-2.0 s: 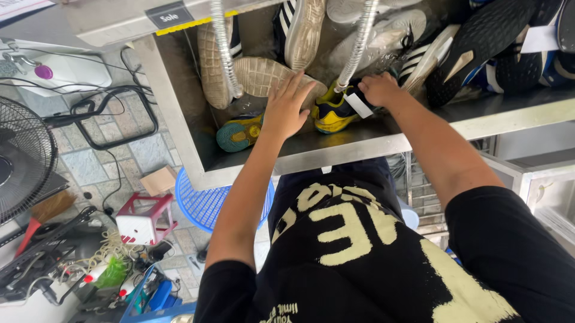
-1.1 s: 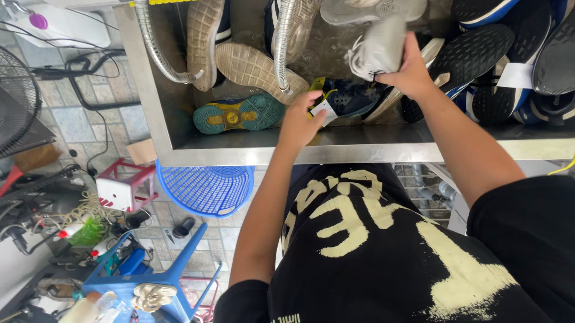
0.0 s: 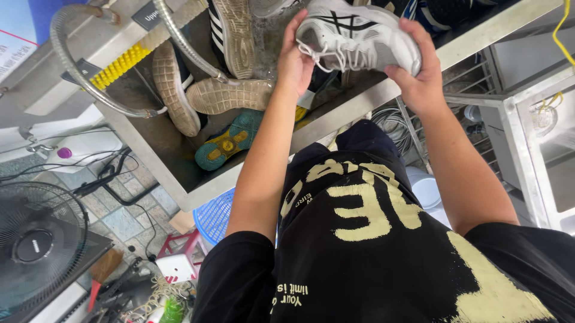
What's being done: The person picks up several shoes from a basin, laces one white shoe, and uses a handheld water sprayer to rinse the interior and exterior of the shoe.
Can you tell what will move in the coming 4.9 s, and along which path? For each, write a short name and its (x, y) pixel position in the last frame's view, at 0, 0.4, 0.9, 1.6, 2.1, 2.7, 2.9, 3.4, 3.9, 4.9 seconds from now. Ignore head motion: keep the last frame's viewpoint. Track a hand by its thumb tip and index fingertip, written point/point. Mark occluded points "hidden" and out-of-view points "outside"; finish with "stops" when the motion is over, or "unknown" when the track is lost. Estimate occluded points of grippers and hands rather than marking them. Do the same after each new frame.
white sneaker with black stripes: (358, 39) (394, 30) (402, 90) (375, 104) (363, 97) (404, 54) (417, 30) (395, 30) stops
navy and yellow sneaker: (316, 92) (316, 92) (316, 92) (316, 92) (316, 92) (309, 82) (307, 73) (343, 52) (350, 50) (323, 69)
left hand: (313, 45)/(305, 13) (362, 63)/(337, 39) (382, 101)/(380, 95) (318, 99)/(303, 99) (318, 105)/(320, 112) (306, 98)/(290, 87) (308, 96)/(302, 85) (334, 100)/(334, 86) (311, 71)/(296, 77) (302, 73)/(295, 49)
right hand: (386, 71)/(402, 24) (426, 60)/(450, 35) (446, 100)/(456, 72) (419, 121)/(410, 90) (401, 119)/(392, 89) (450, 62)/(447, 39) (446, 19)/(450, 2) (384, 19)/(349, 22) (389, 30)/(375, 16) (322, 66)/(322, 42)

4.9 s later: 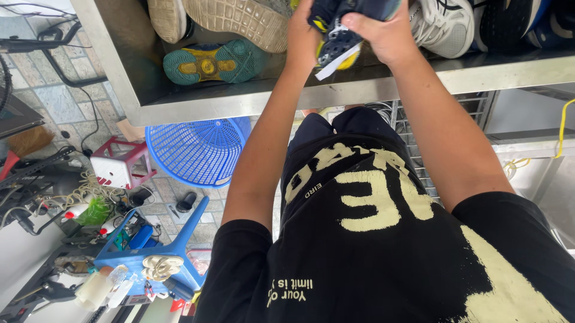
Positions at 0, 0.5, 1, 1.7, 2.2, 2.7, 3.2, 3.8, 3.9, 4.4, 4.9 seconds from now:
white sneaker with black stripes: (442, 25) (442, 25) (442, 25) (442, 25) (461, 18) (413, 70) (422, 71) (412, 75) (420, 79) (419, 83) (425, 83)
navy and yellow sneaker: (349, 27) (326, 32) (335, 31) outside (439, 30) stops
gray insole: hidden hidden (253, 24) (547, 181) hidden hidden hidden hidden hidden hidden hidden
left hand: (322, 26)/outside (287, 17)/outside (235, 17)/(223, 8) outside outside (415, 70)/(399, 66) (371, 53)/(377, 53) (389, 63)/(367, 44) (412, 77)/(410, 52) (403, 97)/(396, 92) (401, 101)/(403, 91)
right hand: (348, 26)/outside (321, 48)/outside outside (568, 194)/(554, 188) (502, 110)/(538, 95) (445, 87)/(453, 63) (454, 82)/(456, 63) (451, 92)/(459, 66) (452, 95)/(460, 68) (417, 76)/(416, 56) (427, 110)/(422, 103)

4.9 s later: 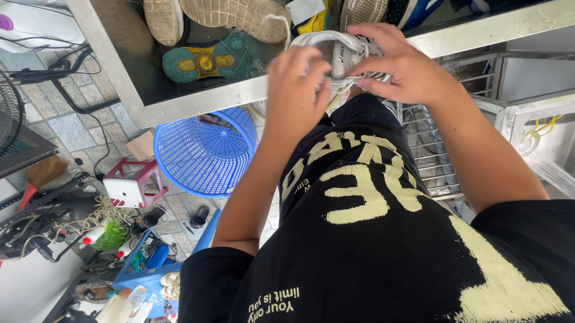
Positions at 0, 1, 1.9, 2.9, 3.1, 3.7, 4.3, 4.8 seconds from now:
white sneaker with black stripes: (350, 57) (355, 54) (352, 54) (348, 53) (346, 51) (348, 65) (372, 60) (414, 26)
left hand: (329, 80)/(326, 69) (367, 49)/(370, 42) (353, 75)/(343, 64) (358, 68)/(367, 52) (368, 88)/(373, 76) (349, 66)/(358, 41) (370, 62)/(375, 32) (377, 29)/(390, 7)
right hand: (363, 85)/(356, 79) (338, 72)/(343, 61) (356, 60)/(354, 42) (370, 85)/(375, 56) (368, 65)/(366, 41) (352, 64)/(353, 64) (412, 58)/(403, 63) (416, 85)/(414, 93)

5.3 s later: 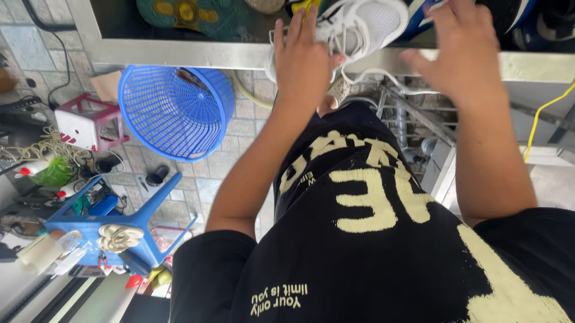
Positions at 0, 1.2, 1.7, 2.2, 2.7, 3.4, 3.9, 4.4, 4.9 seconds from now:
white sneaker with black stripes: (346, 34) (326, 46) (313, 50) (311, 46) stops
left hand: (344, 60)/(322, 58) (325, 65)/(324, 61) (314, 43)/(320, 46) (320, 69)/(316, 62) (318, 47)/(319, 46) (312, 61)/(303, 58) (308, 63)/(306, 57) (295, 47)/(301, 34) (310, 51)/(304, 35)
right hand: (411, 58)/(430, 30) (364, 42)/(363, 48) (302, 84)/(314, 73) (361, 38)/(358, 40) (309, 66)/(306, 65) (325, 57)/(324, 42) (319, 57)/(321, 48) (319, 52)/(323, 47) (325, 49)/(332, 41)

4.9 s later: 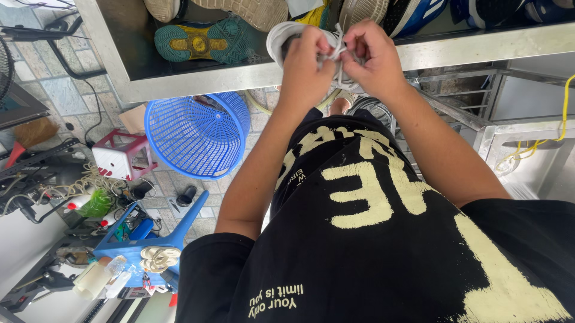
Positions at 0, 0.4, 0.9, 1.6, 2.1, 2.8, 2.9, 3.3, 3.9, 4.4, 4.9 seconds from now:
white sneaker with black stripes: (329, 54) (329, 54) (334, 59) (324, 48) (320, 44) (327, 46) (330, 44) (337, 41) (354, 45) (345, 44) (337, 48)
left hand: (329, 60)/(323, 46) (342, 63)/(333, 47) (340, 66)/(329, 28) (330, 62)/(315, 55) (330, 74)/(327, 64) (331, 44)/(317, 48) (336, 54)/(315, 64) (324, 72)/(324, 69) (346, 52)/(332, 39) (322, 77)/(312, 79) (296, 94)/(297, 99)
right hand: (343, 55)/(350, 47) (342, 52)/(347, 47) (394, 20)/(392, 17) outside (344, 62)/(342, 29) (354, 59)/(358, 46) (359, 55)/(357, 44) (362, 58)/(351, 58) (368, 54)/(359, 50) (364, 53)/(364, 56) (364, 52)/(356, 49)

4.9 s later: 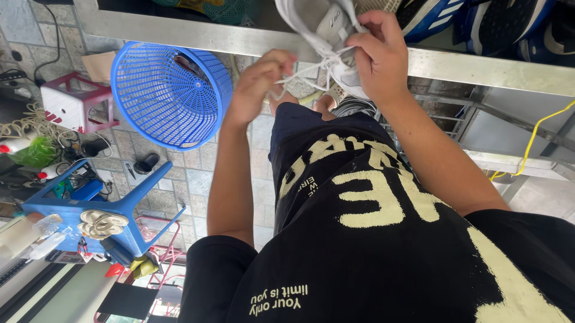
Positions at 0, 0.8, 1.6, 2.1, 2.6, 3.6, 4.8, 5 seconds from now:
white sneaker with black stripes: (334, 38) (344, 48) (333, 45) (329, 47) (336, 45) (326, 47) (336, 46) (331, 39)
left hand: (282, 75)/(282, 81) (343, 82)/(324, 53) (347, 70)/(342, 63) (355, 58)/(353, 62) (348, 70)/(345, 70) (343, 32)/(352, 37) (364, 83)/(349, 80) (356, 58)/(337, 53)
right hand: (358, 50)/(351, 45) (359, 42)/(356, 49) (373, 37)/(364, 45) (331, 70)/(341, 66) (419, 19)/(403, 22) (335, 79)/(349, 62) (370, 59)/(370, 37) (359, 64)/(366, 35)

